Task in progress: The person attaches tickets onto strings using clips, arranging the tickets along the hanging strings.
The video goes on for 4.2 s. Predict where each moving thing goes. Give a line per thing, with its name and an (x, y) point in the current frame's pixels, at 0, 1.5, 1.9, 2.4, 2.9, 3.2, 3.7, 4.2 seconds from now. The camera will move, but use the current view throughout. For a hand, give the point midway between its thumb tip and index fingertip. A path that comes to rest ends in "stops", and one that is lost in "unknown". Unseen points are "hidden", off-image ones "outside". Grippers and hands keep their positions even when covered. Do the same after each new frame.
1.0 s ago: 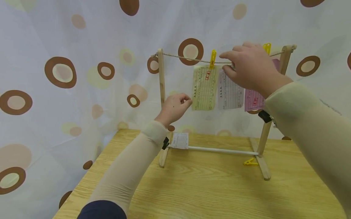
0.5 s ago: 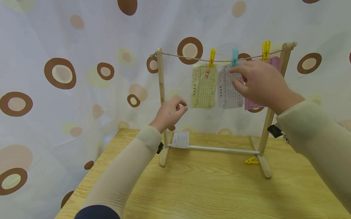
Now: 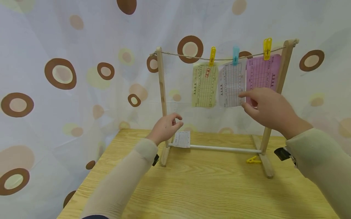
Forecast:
white paper ticket: (182, 139) (182, 139) (182, 138) (185, 146) (187, 151) (187, 152) (187, 153) (188, 158)
yellow plastic clip: (254, 160) (254, 160) (252, 160) (250, 161) (250, 163) (249, 164) stops
left hand: (187, 121) (181, 146) (180, 145) (183, 154) (186, 161) (186, 149) (183, 144) (183, 144)
right hand: (241, 102) (256, 158) (255, 158) (255, 160) (255, 162) (254, 163) stops

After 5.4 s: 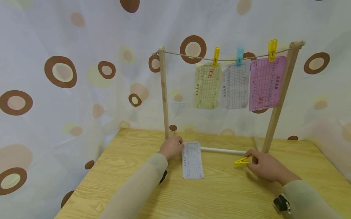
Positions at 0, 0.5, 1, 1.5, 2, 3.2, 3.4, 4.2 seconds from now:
white paper ticket: (192, 160) (193, 161) (192, 160) (190, 157) (187, 144) (179, 118) (177, 109) (177, 83)
yellow plastic clip: (242, 161) (240, 154) (235, 150) (230, 140) (223, 124) (203, 84) (200, 74) (190, 50)
left hand: (187, 143) (187, 143) (188, 141) (188, 138) (185, 131) (174, 102) (173, 93) (174, 67)
right hand: (246, 159) (242, 152) (237, 146) (234, 138) (227, 123) (210, 84) (206, 75) (199, 49)

